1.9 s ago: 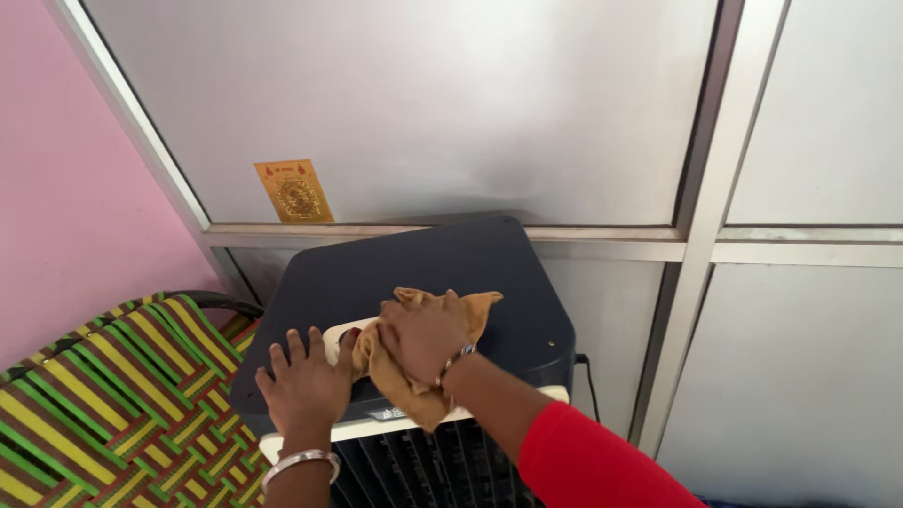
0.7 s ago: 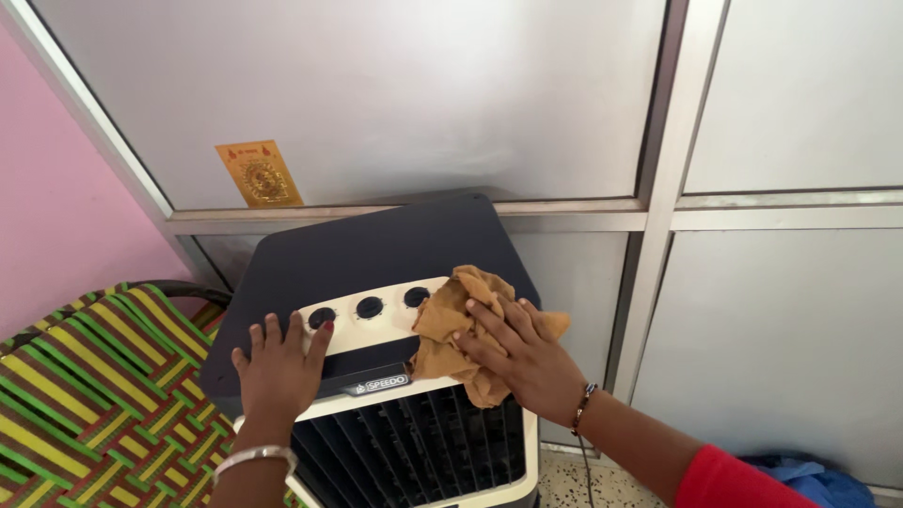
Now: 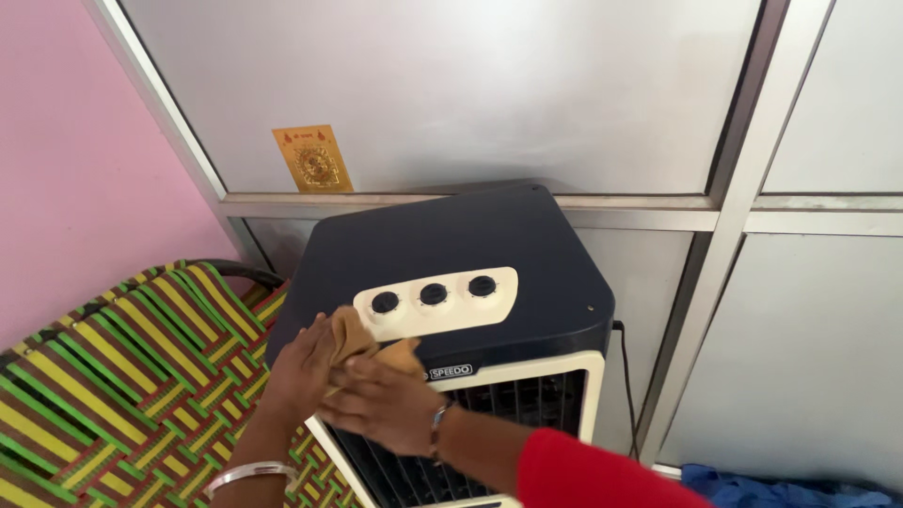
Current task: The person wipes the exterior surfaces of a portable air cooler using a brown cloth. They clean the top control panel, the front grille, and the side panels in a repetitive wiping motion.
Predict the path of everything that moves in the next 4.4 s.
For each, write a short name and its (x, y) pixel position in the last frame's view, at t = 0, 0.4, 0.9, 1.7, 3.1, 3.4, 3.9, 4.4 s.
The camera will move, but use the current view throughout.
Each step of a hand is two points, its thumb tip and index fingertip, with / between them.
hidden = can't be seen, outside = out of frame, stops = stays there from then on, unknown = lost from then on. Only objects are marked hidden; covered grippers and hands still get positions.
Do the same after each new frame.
brown cloth: (360, 353) (377, 372) (535, 367) (530, 325) (561, 490) (570, 503) outside outside
left hand: (325, 328)/(327, 314) (354, 342)/(345, 334) (434, 373)/(393, 312) (515, 392)/(472, 348) outside/(517, 503) outside outside outside
right hand: (358, 422)/(317, 410) (357, 436)/(313, 423) (559, 429)/(518, 403) (512, 390)/(502, 356) outside outside outside outside

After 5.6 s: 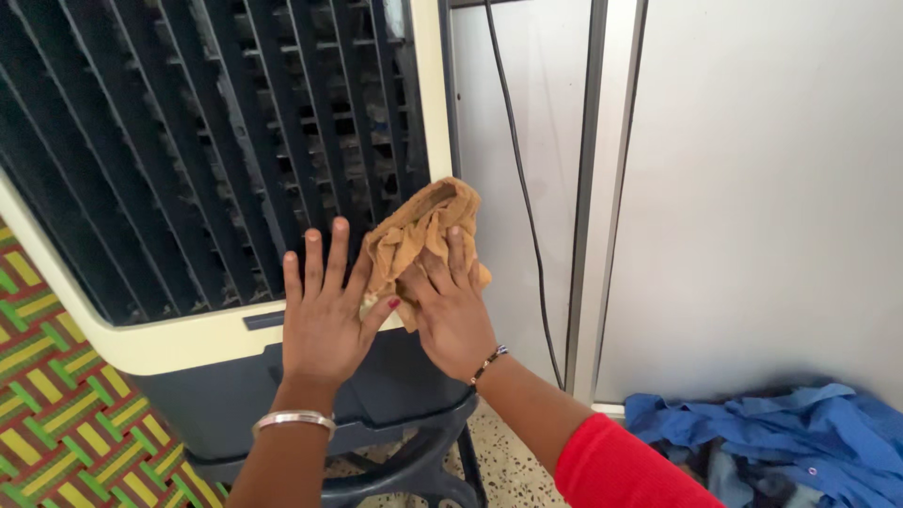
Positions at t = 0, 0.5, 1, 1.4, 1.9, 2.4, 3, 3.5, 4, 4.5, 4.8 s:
brown cloth: (423, 243) (425, 259) (413, 304) (312, 310) (209, 308) (96, 320) (113, 318) (214, 338) (254, 349) (360, 362) (363, 353)
left hand: (397, 297)/(367, 240) (403, 302)/(374, 242) (358, 319)/(349, 255) (259, 337)/(243, 264) (146, 334)/(130, 240) (53, 348)/(47, 241) (61, 286)/outside (170, 295)/(46, 265) (208, 321)/(121, 282) (291, 338)/(212, 294) (333, 347)/(323, 293)
right hand: (415, 302)/(405, 270) (441, 310)/(413, 273) (424, 346)/(406, 331) (324, 362)/(286, 346) (235, 355)/(186, 348) (130, 368)/(74, 366) (122, 392)/(74, 384) (174, 394)/(143, 374) (255, 410)/(212, 406) (382, 397)/(347, 387) (355, 406)/(338, 380)

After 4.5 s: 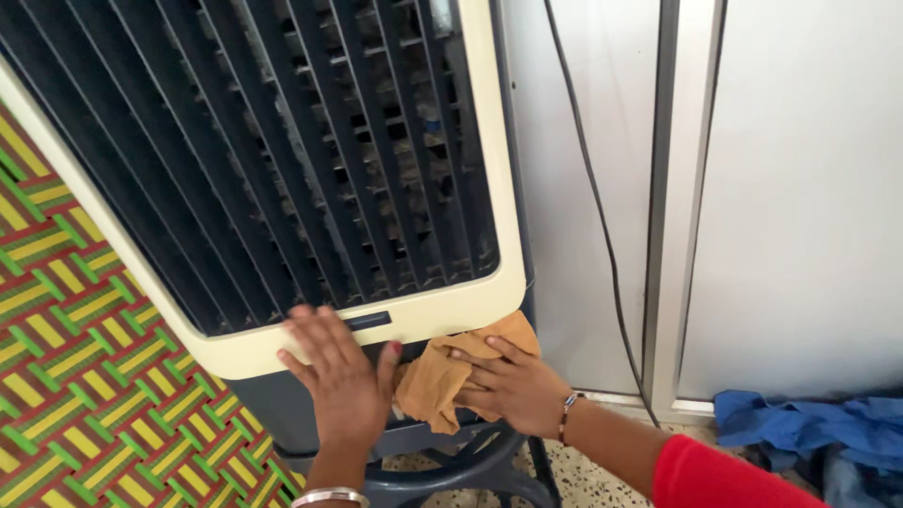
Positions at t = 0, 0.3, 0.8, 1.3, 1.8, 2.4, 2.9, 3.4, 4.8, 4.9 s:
brown cloth: (459, 370) (457, 363) (420, 353) (495, 365) (493, 382) (426, 384) (306, 418) hidden (511, 340) (519, 315)
left hand: (401, 346)/(335, 306) (436, 354)/(425, 304) (437, 364)/(416, 309) (495, 379)/(490, 319) (436, 393)/(435, 337) (440, 397)/(435, 329) (436, 395)/(432, 333) (441, 393)/(435, 340) (504, 313)/(473, 247) (505, 301)/(469, 236)
right hand: (481, 404)/(448, 393) (453, 413)/(435, 388) (386, 396)/(366, 356) (484, 405)/(456, 379) (520, 416)/(491, 400) (410, 431)/(387, 413) (365, 427)/(345, 406) (405, 433)/(385, 417) (508, 370)/(503, 342) (505, 351)/(499, 314)

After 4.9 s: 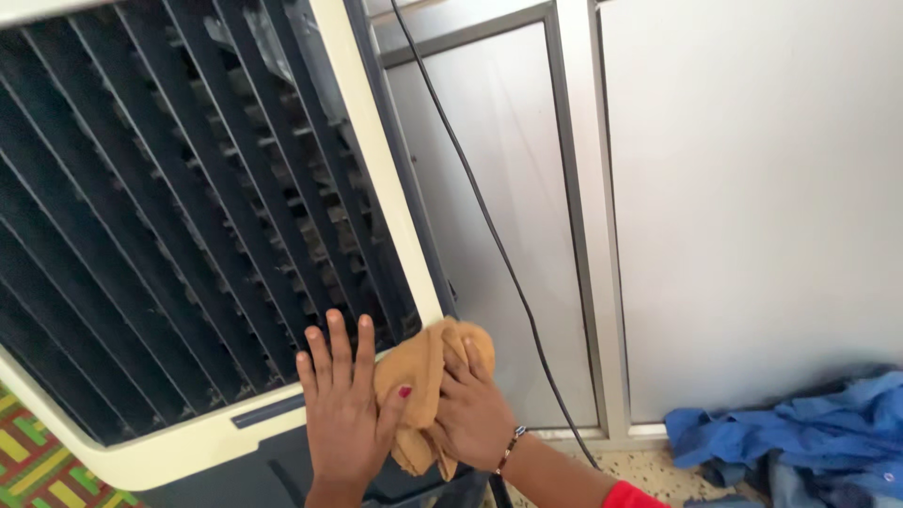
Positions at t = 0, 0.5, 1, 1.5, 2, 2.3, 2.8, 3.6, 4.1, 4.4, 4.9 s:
brown cloth: (430, 384) (398, 332) (318, 177) outside outside outside outside outside outside outside (7, 80)
left hand: (406, 380)/(360, 320) (372, 313)/(322, 244) (259, 143)/(177, 57) (109, 47)/outside outside outside outside outside outside outside (38, 139)/outside
right hand: (420, 426)/(411, 387) (376, 363)/(369, 319) (288, 219)/(267, 168) (135, 48)/outside outside outside outside outside outside outside (16, 121)/outside

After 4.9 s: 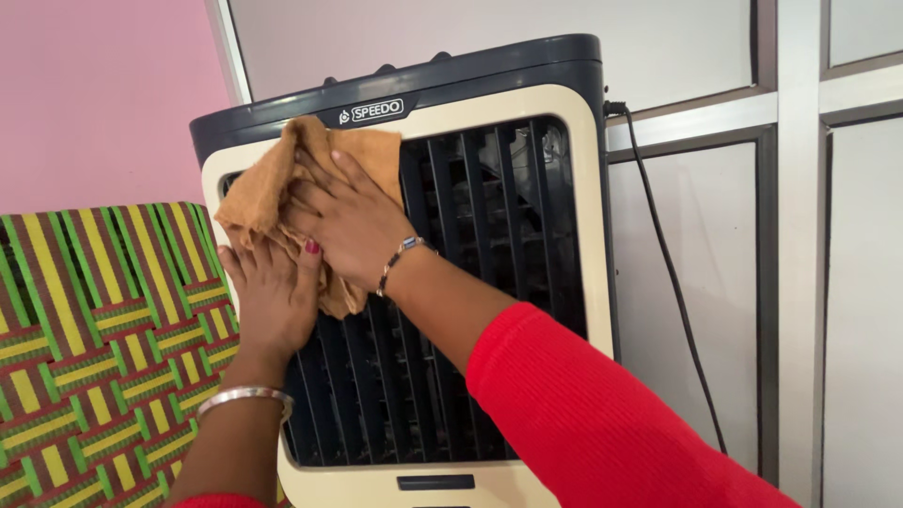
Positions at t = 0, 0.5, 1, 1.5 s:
brown cloth: (310, 200) (316, 312) (322, 387) (344, 483)
left hand: (313, 249)/(266, 217) (324, 357)/(282, 322) (315, 427)/(247, 355) (315, 449)/(221, 394)
right hand: (308, 236)/(278, 200) (317, 355)/(283, 314) (313, 452)/(286, 390) outside

